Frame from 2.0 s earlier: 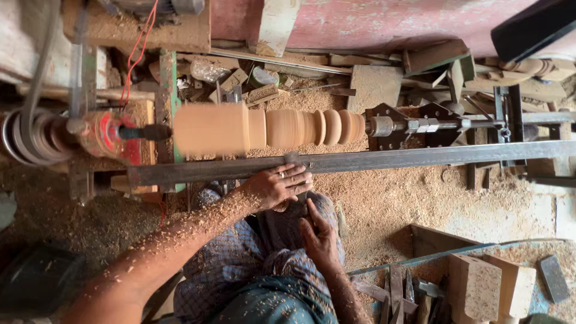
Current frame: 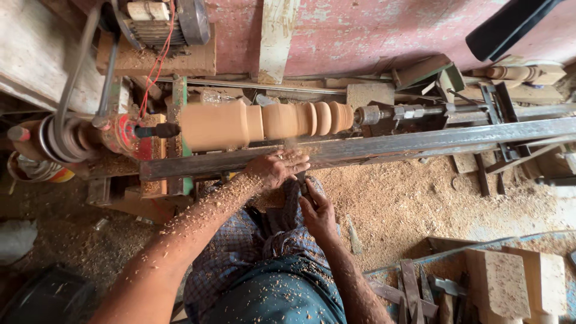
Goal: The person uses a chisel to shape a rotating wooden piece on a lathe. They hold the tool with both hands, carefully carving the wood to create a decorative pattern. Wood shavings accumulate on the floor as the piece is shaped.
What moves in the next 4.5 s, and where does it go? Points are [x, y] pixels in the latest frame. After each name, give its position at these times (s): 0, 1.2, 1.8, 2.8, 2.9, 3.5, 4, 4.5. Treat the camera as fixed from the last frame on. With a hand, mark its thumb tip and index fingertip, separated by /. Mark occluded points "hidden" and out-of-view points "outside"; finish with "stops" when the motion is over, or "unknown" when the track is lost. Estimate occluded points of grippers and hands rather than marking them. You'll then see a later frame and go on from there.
wide flat chisel with wooden handle: [303, 184] [297, 182] [298, 179] [306, 179] [306, 177] [308, 175] stops
left hand: [288, 171]/[306, 162] [292, 175]/[305, 163] [275, 172]/[301, 161] [293, 170]/[310, 159] [296, 176]/[312, 166] [300, 176]/[311, 153] [302, 171]/[313, 156] [259, 182]/[289, 158]
right hand: [301, 200]/[307, 182] [295, 200]/[304, 178] [296, 199]/[304, 179] [304, 197]/[310, 178] [306, 196]/[312, 177] stops

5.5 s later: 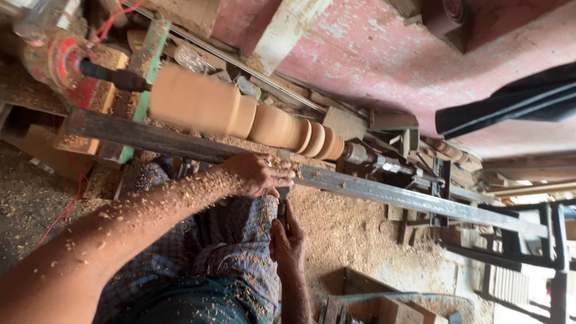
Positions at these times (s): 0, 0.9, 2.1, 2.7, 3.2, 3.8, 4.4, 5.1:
wide flat chisel with wooden handle: [283, 195] [292, 202] [316, 199] outside outside stops
left hand: [275, 196]/[293, 182] [256, 177]/[276, 184] [310, 197]/[318, 183] [205, 195]/[206, 194] [229, 216]/[231, 208] [212, 197]/[216, 191] [223, 191]/[226, 189] [255, 229]/[258, 222]
right hand: [275, 222]/[286, 202] [280, 229]/[293, 210] [315, 225]/[314, 204] outside outside outside outside outside

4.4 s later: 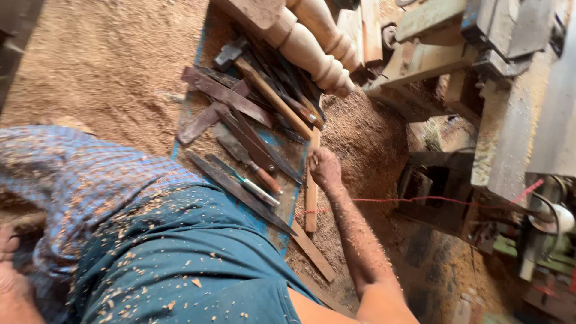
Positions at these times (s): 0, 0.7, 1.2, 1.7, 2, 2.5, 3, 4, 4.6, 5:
narrow long steel chisel: [290, 138] [282, 154] [198, 207] [29, 189] outside outside outside outside outside outside
left hand: [22, 239]/[23, 232] [39, 236]/[36, 225] [144, 208]/[149, 186] outside outside outside outside outside outside outside
right hand: [312, 160]/[311, 158] [298, 167]/[299, 160] [210, 221]/[204, 228] [87, 215]/[57, 188] [39, 211]/[3, 188] [21, 218]/outside [20, 219]/outside [15, 218]/outside [23, 199]/outside [14, 209]/outside

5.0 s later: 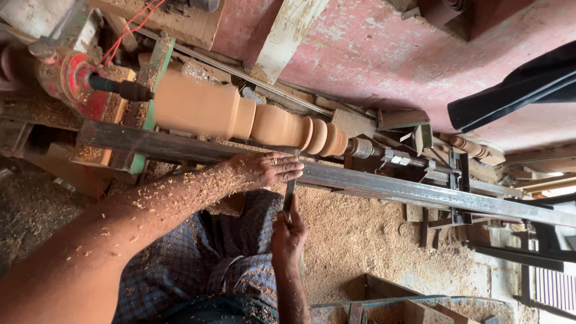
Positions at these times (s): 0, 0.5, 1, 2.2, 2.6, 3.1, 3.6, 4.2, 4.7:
left hand: [279, 177]/[302, 169] [273, 168]/[299, 158] [277, 172]/[300, 169] [271, 170]/[299, 169] stops
right hand: [279, 217]/[292, 196] [284, 217]/[295, 196] [277, 216]/[290, 197] [279, 215]/[291, 196] [290, 218]/[294, 199] [297, 211]/[300, 192] [271, 210]/[282, 192] [301, 213]/[302, 193] [279, 213]/[287, 193]

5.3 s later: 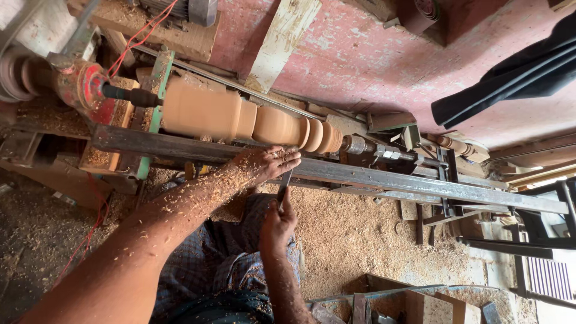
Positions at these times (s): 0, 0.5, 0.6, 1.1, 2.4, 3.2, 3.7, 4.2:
narrow long steel chisel: [285, 184] [297, 184] [301, 182] [287, 182] [286, 179] [285, 184] [291, 179] [283, 183]
right hand: [272, 203]/[285, 188] [300, 208]/[301, 190] [306, 205]/[305, 186] [280, 204]/[287, 186] [281, 203]/[286, 187] [278, 207]/[286, 189] [295, 204]/[296, 186] [279, 206]/[284, 189]

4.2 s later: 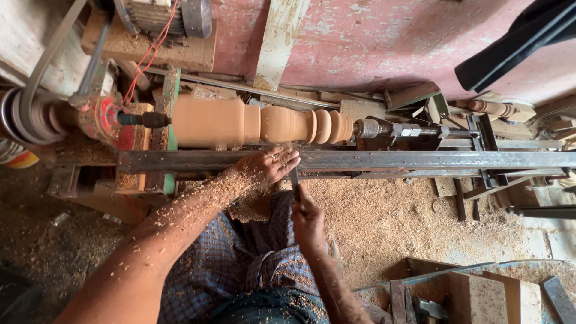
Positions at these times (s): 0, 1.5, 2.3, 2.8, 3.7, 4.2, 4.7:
narrow long steel chisel: [295, 182] [301, 176] [292, 183] [304, 173] [302, 176] [290, 177] [302, 179]
right hand: [295, 205]/[298, 187] [310, 199]/[307, 182] [290, 206]/[295, 188] [316, 196]/[311, 176] [312, 199]/[309, 179] [283, 201]/[291, 184] [310, 197]/[308, 179]

